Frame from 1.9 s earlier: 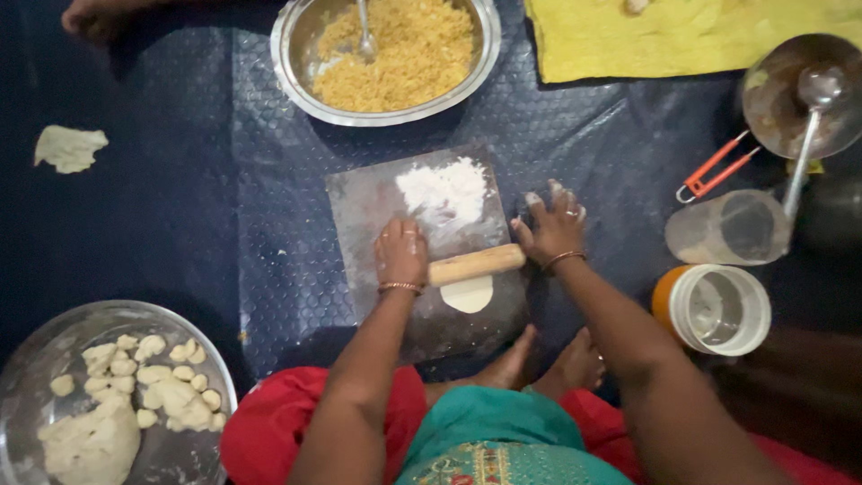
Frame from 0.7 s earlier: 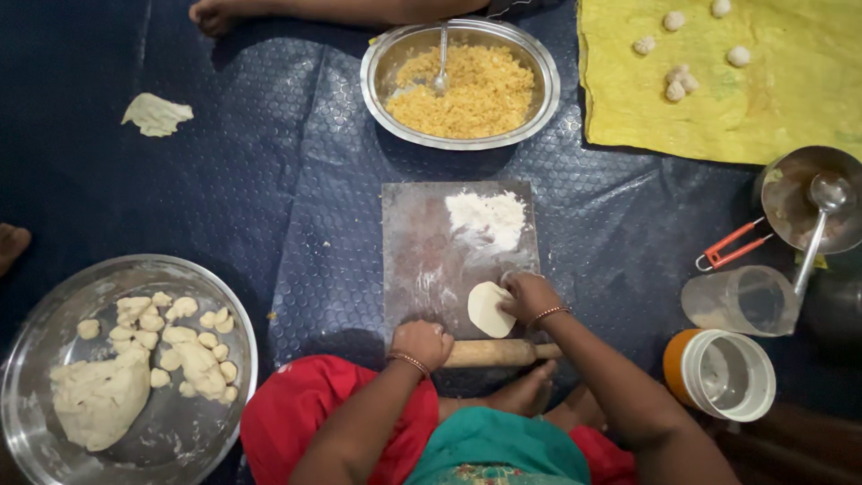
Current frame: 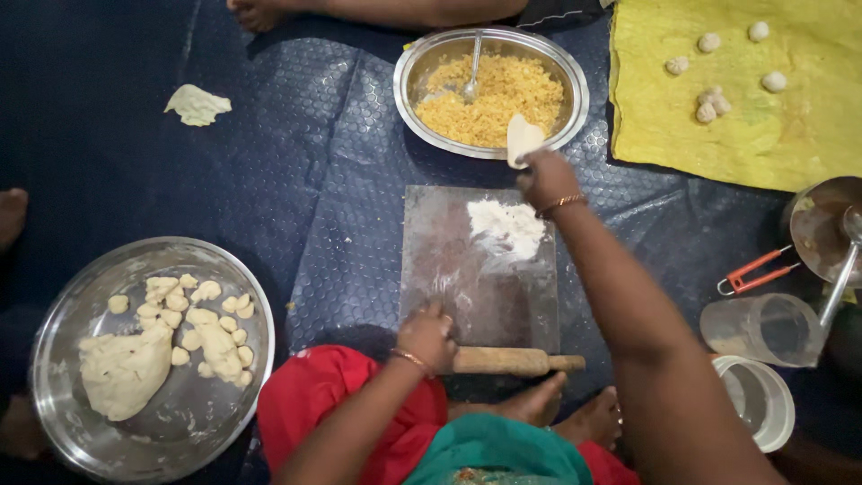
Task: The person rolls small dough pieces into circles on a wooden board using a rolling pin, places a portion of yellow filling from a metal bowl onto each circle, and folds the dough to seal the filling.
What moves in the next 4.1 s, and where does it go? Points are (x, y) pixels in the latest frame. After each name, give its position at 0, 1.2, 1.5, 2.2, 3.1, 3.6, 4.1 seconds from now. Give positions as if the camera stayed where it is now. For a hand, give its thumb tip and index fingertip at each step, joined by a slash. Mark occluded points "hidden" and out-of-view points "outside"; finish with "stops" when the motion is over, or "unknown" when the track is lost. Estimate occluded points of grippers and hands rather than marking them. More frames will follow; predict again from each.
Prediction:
wooden rolling pin: (498, 361) (485, 345) (488, 343) (497, 350) (507, 370) stops
flat dough circle: (523, 139) (523, 157) stops
small dough piece: hidden hidden hidden (495, 317) (521, 311) stops
left hand: (454, 339)/(445, 328) (241, 382)/(240, 371) (249, 377)/(248, 373) (480, 300)/(482, 292) (466, 389)/(453, 358) (467, 390)/(455, 357) (447, 369)/(451, 356)
right hand: (522, 175)/(517, 170) (511, 334)/(511, 326) (512, 330)/(511, 324) (488, 320)/(489, 297) (508, 309)/(509, 308) (524, 298)/(525, 297) (513, 308)/(519, 292)

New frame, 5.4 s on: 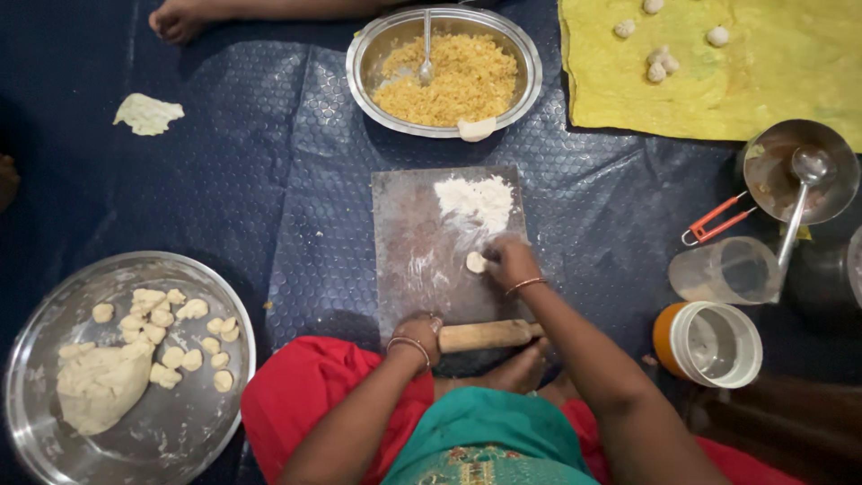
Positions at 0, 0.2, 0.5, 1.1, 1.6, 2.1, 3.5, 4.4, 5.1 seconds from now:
wooden rolling pin: (483, 335) (484, 335) (488, 334) (485, 334) (483, 330) (487, 284) (490, 307) (490, 324) (493, 311)
small dough piece: (477, 263) (469, 257) (508, 225) (484, 284) (484, 284) (484, 284) (484, 284) (491, 262) (484, 278)
left hand: (431, 346)/(434, 333) (431, 346)/(436, 331) (431, 344)/(437, 331) (432, 341)/(437, 330) (459, 346)/(433, 330) (434, 259)/(431, 249) (447, 300)/(438, 307) (450, 309)/(437, 314) (444, 295)/(441, 291)
right hand: (485, 266)/(487, 254) (472, 270)/(477, 261) (503, 231)/(503, 226) (492, 274)/(488, 271) (491, 278)/(489, 277) (529, 261)/(540, 242) (524, 290)/(535, 294) (484, 260)/(490, 248) (536, 297)/(546, 290)

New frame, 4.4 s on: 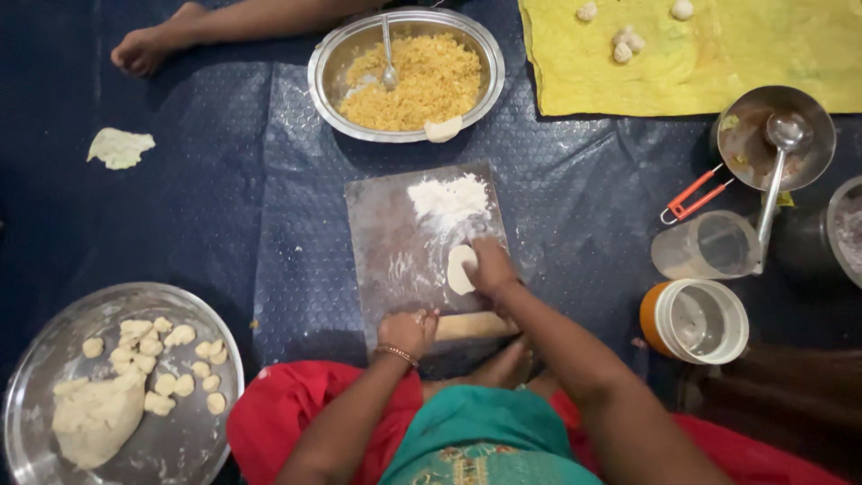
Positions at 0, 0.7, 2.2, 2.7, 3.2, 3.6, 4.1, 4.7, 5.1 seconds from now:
wooden rolling pin: (474, 326) (476, 314) (476, 303) (469, 308) (473, 325) (477, 326) (463, 277) (469, 303) (473, 316)
small dough piece: (462, 268) (457, 284) (457, 284) (457, 284) (456, 271) (455, 275) (455, 275) (449, 289) (467, 305)
left hand: (435, 313)/(424, 319) (427, 300)/(425, 296) (426, 291)/(420, 294) (420, 292)/(414, 286) (426, 316)/(417, 327) (426, 312)/(419, 325) (414, 241)/(408, 241) (431, 301)/(422, 296) (444, 314)/(424, 300)
right hand: (467, 260)/(472, 247) (521, 294)/(531, 285) (524, 289)/(532, 287) (514, 300)/(519, 270) (460, 253)/(461, 245) (495, 281)/(499, 274) (508, 248)/(518, 227) (459, 280)/(474, 284) (457, 299)/(461, 293)

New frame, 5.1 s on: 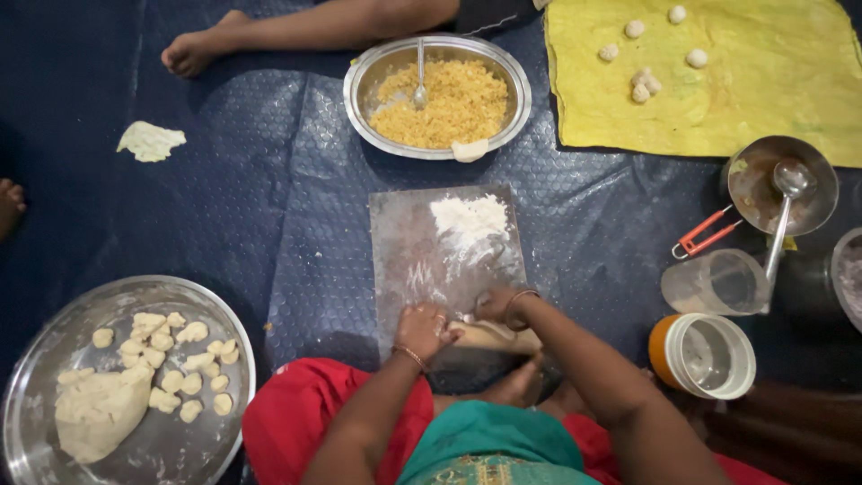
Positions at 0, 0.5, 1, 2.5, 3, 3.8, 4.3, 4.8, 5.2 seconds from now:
small dough piece: (488, 326) (498, 315) (515, 109) (471, 89) stops
small dough piece: hidden hidden hidden (214, 331) (368, 259) (477, 256) (485, 249) (479, 251) (477, 271)
left hand: (462, 334)/(442, 319) (463, 329)/(447, 315) (453, 325)/(443, 315) (236, 367)/(236, 347) (373, 274)/(372, 256) (448, 317)/(445, 281) (457, 352)/(458, 332) (455, 333)/(462, 326) (454, 346)/(460, 333)
right hand: (475, 320)/(478, 315) (490, 315)/(484, 305) (513, 142)/(514, 131) (487, 341)/(481, 307) (478, 329)/(477, 301) (486, 262)/(488, 259) (483, 266)/(481, 261) (480, 253)/(481, 247) (470, 271)/(464, 271)

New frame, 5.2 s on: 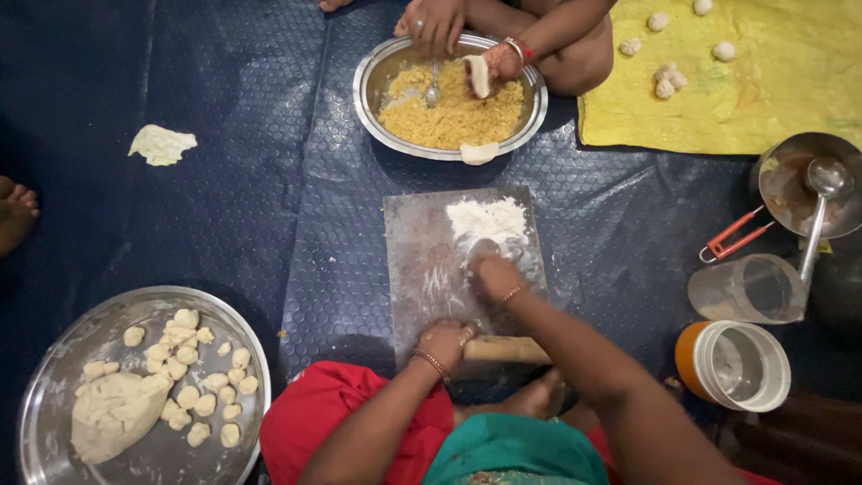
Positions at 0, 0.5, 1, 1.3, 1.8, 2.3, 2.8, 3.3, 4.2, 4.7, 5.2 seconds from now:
wooden rolling pin: (506, 350) (501, 353) (496, 323) (495, 308) (489, 288) (491, 340) (496, 319) (482, 298) (497, 339) (490, 299) (495, 336)
small dough piece: (489, 272) (485, 301) (486, 304) (486, 304) (486, 304) (491, 290) (499, 295) (499, 295) (499, 295) (499, 295) (491, 289)
left hand: (465, 350)/(472, 336) (468, 375)/(461, 347) (462, 326)/(446, 324) (449, 284)/(441, 273) (442, 261)/(438, 256) (457, 329)/(443, 333) (451, 311)/(442, 316) (433, 274)/(426, 271) (456, 325)/(443, 337) (441, 270)/(435, 264) (457, 330)/(445, 339)
right hand: (482, 271)/(476, 271) (479, 323)/(485, 315) (532, 294)/(538, 298) (537, 277)/(545, 265) (533, 268)/(542, 247) (481, 279)/(485, 269) (535, 304)/(550, 307) (526, 276)/(536, 252) (512, 299)/(521, 290) (531, 266)/(543, 245) (486, 277)/(488, 265)

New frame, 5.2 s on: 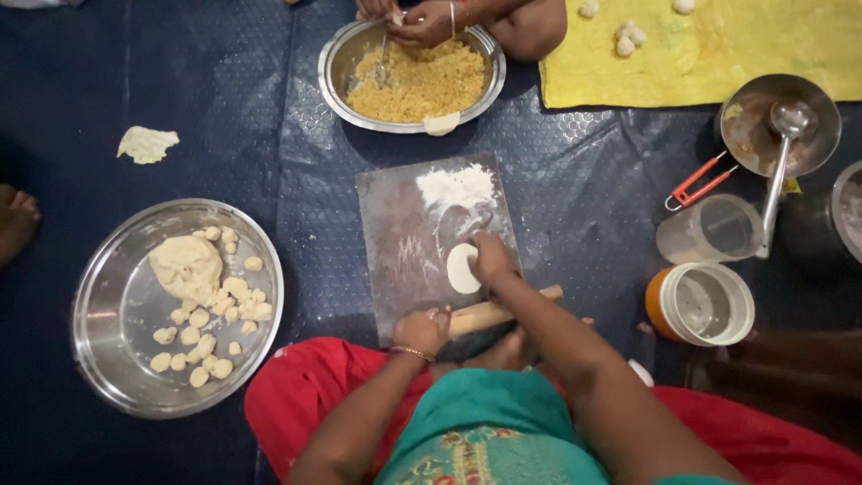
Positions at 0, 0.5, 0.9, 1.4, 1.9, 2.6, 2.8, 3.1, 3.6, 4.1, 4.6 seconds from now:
wooden rolling pin: (485, 315) (486, 320) (487, 320) (473, 277) (486, 318) (486, 315) (485, 291) (481, 287) (472, 322) stops
small dough piece: (463, 268) (461, 276) (465, 287) (465, 287) (456, 279) (464, 283) (464, 283) (464, 283) (463, 272) (456, 266) (447, 265)
left hand: (446, 311)/(437, 321) (445, 313)/(436, 326) (447, 307)/(439, 318) (422, 255)/(417, 250) (444, 314)/(436, 326) (441, 306)/(435, 314) (435, 266)/(427, 263) (429, 261)/(425, 257) (431, 314)/(420, 318) stops
right hand: (474, 258)/(477, 247) (465, 262)/(468, 260) (509, 281)/(519, 281) (515, 244)/(525, 224) (467, 259)/(467, 245) (518, 277)/(530, 278) (528, 268)/(539, 265) (526, 259)/(537, 260) (480, 261)/(487, 251) (479, 236)/(480, 233) (463, 256)/(468, 248)

